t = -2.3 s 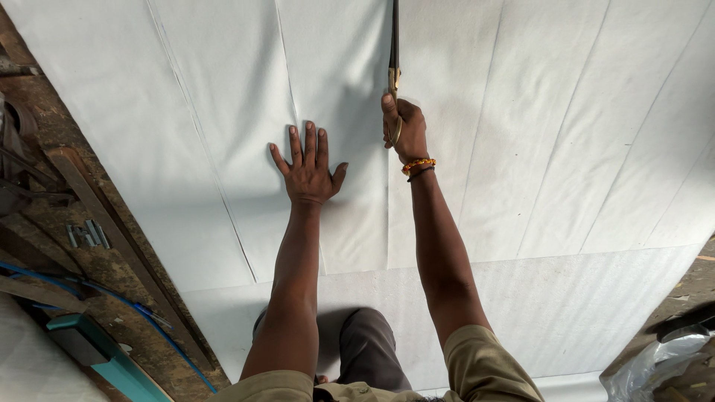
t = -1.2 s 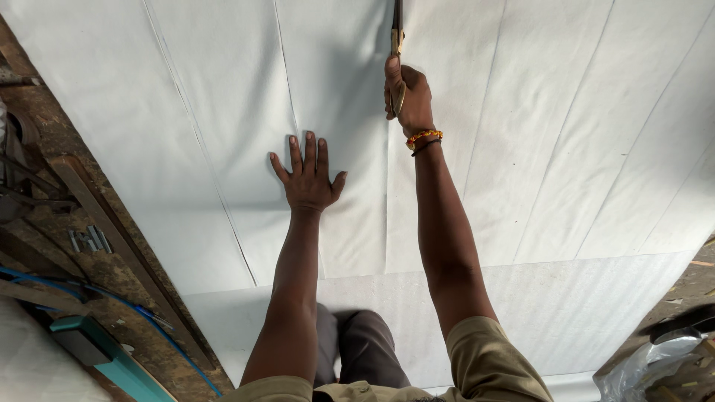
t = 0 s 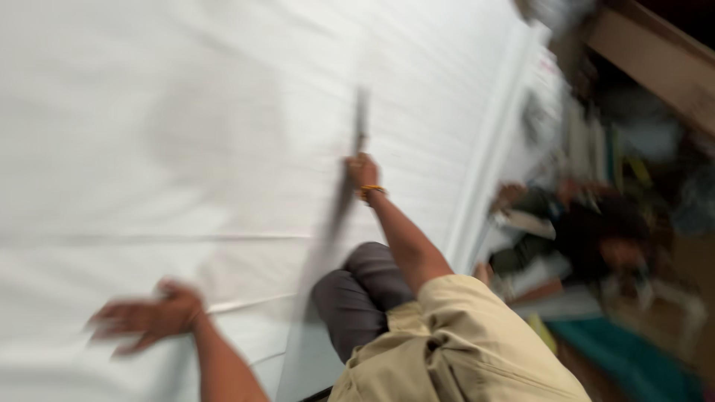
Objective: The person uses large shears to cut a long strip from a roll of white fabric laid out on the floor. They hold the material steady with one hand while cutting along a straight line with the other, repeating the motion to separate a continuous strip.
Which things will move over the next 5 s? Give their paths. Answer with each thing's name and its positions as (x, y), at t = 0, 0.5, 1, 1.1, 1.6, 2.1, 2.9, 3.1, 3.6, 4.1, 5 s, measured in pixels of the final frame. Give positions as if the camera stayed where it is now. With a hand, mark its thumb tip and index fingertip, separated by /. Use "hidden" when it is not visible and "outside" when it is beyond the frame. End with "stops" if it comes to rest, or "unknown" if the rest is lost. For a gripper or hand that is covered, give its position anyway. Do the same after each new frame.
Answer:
large brass-handled shears: (361, 136) (361, 137) (367, 138) (373, 138) (375, 142) (369, 169) (361, 177) (354, 178) (350, 176) (349, 175) (334, 171)
right hand: (340, 143)/(350, 149) (334, 155)/(354, 154) (346, 151)/(361, 154) (353, 151)/(368, 152) (368, 161)/(365, 160) (382, 184)/(390, 178) (371, 190)/(378, 188) (365, 192)/(372, 190) (360, 189)/(369, 188) (357, 190)/(372, 187) (342, 188)/(358, 184)

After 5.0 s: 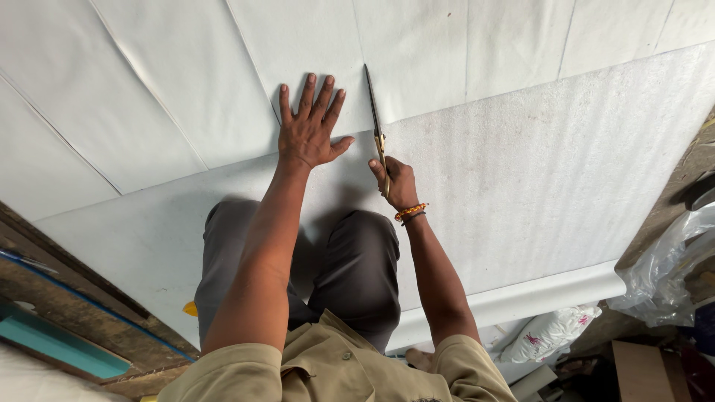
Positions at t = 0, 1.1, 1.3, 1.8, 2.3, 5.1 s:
large brass-handled shears: (379, 140) (372, 97) (370, 91) (394, 144) (410, 177) (413, 182)
left hand: (363, 133)/(354, 72) (363, 136)/(352, 76) (363, 136)/(353, 75) (365, 133)/(352, 69) (341, 147)/(327, 102) unknown
right hand: (366, 156)/(377, 177) (365, 114)/(369, 137) (363, 106)/(370, 133) (382, 157)/(401, 168) (398, 194)/(420, 187) unknown

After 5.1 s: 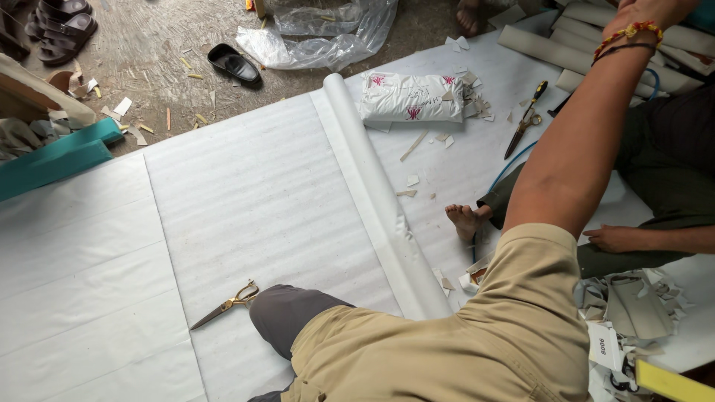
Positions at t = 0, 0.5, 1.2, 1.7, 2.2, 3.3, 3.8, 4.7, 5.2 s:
large brass-handled shears: (229, 303) (229, 303) (229, 303) (229, 306) (253, 294) (195, 333) (194, 335) (187, 336) (183, 338)
white fabric sheet: (84, 285) (84, 285) (84, 285) (84, 285) (84, 285) (134, 388) (141, 387) (152, 363) (152, 363)

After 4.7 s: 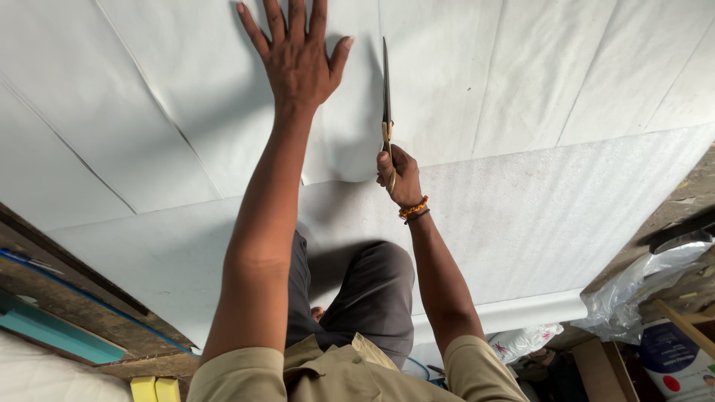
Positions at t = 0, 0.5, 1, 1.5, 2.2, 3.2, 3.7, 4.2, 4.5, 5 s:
large brass-handled shears: (387, 128) (386, 128) (386, 107) (385, 75) (383, 40) outside outside outside outside outside
right hand: (381, 152)/(380, 166) (379, 150)/(378, 164) (374, 127)/(378, 148) (378, 98)/(377, 123) (374, 62)/(375, 95) (368, 4)/(369, 49) outside/(367, 19) outside/(369, 2) outside/(369, 2) outside

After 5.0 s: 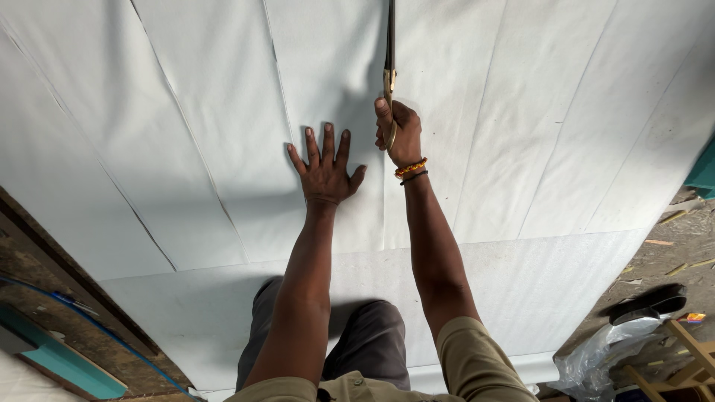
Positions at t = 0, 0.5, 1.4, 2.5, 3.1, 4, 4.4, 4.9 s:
large brass-handled shears: (389, 78) (391, 49) (391, 9) outside outside (440, 284) (441, 290) (436, 281)
left hand: (370, 157)/(350, 119) (370, 156)/(351, 118) (371, 156)/(351, 117) (372, 156)/(351, 117) (372, 155)/(351, 115) (366, 159)/(349, 123) (353, 153)/(333, 115) (413, 207)/(396, 174)
right hand: (376, 88)/(377, 120) (382, 55)/(378, 93) (374, 13)/(378, 62) outside/(380, 31) outside/(385, 26) (432, 291)/(426, 301) (434, 299)/(428, 305) (433, 295)/(427, 296)

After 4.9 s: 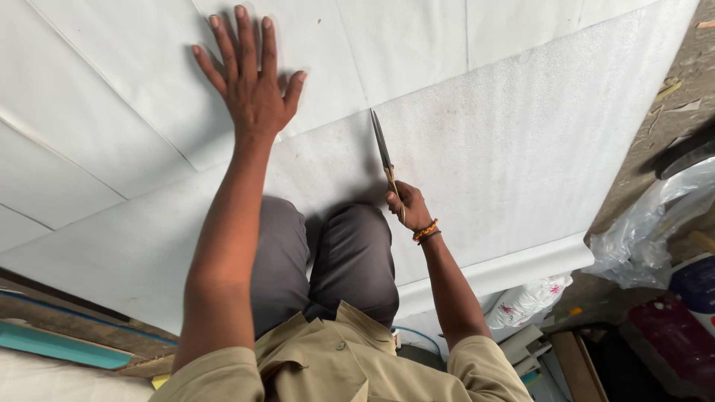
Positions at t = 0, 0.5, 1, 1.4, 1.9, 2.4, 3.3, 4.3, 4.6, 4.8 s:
large brass-handled shears: (389, 173) (384, 149) (384, 149) (379, 128) (379, 128) (375, 111) (376, 108) (358, 46) (359, 45) (356, 39)
left hand: (301, 68)/(262, 22) (311, 67)/(274, 22) (311, 67)/(276, 22) (310, 63)/(274, 2) (310, 64)/(274, 5) (312, 67)/(275, 11) (316, 69)/(280, 18) (318, 66)/(279, 10) (318, 65)/(279, 10) (318, 67)/(282, 18)
right hand: (384, 190)/(387, 196) (381, 171)/(385, 181) (376, 167)/(385, 181) (375, 153)/(381, 165) (370, 149)/(379, 161) (369, 136)/(375, 149) (366, 128)/(377, 147) (354, 75)/(362, 97) (347, 69)/(363, 96) (345, 62)/(360, 89)

